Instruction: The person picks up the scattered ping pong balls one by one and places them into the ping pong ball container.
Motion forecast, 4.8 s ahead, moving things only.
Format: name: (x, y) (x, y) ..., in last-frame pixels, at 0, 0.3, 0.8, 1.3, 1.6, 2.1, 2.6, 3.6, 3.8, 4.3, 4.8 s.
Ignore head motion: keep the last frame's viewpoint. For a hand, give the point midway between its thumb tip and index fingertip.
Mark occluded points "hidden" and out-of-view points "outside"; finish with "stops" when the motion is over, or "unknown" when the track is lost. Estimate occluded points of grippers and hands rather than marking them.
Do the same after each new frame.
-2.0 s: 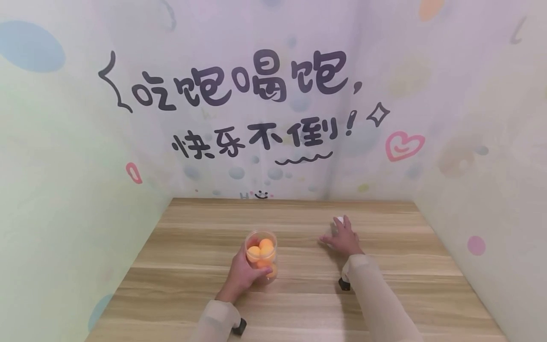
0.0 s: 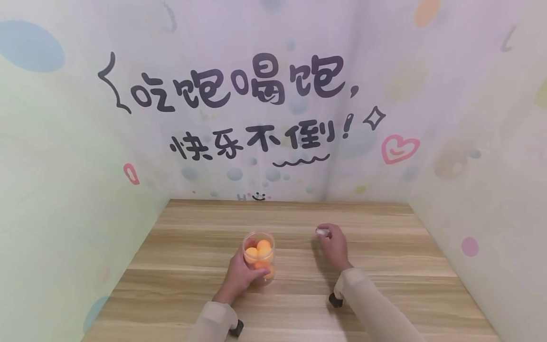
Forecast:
white ping pong ball: (322, 233) (318, 236) (309, 240) (305, 244) (303, 246) (301, 249) (298, 249) (290, 245) (288, 245) (282, 243) (278, 242)
right hand: (318, 231) (313, 235) (305, 240) (300, 243) (298, 245) (297, 248) (294, 248) (287, 244) (285, 244) (280, 243) (276, 241)

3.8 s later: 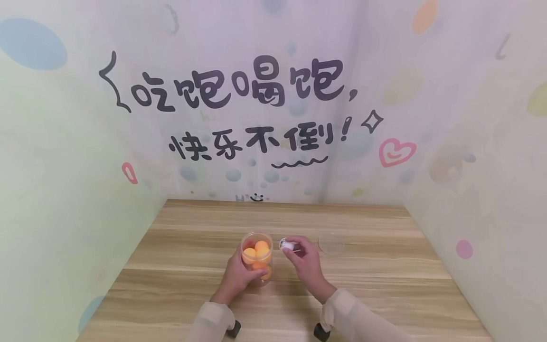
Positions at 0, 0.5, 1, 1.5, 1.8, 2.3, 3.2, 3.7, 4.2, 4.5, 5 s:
white ping pong ball: (286, 245) (281, 243) (277, 242) (271, 240) (267, 240) (264, 241) (261, 239) (254, 241) stops
right hand: (284, 245) (279, 243) (275, 241) (268, 238) (266, 238) (262, 239) (259, 237) (259, 238) (261, 240) (263, 242) (267, 245)

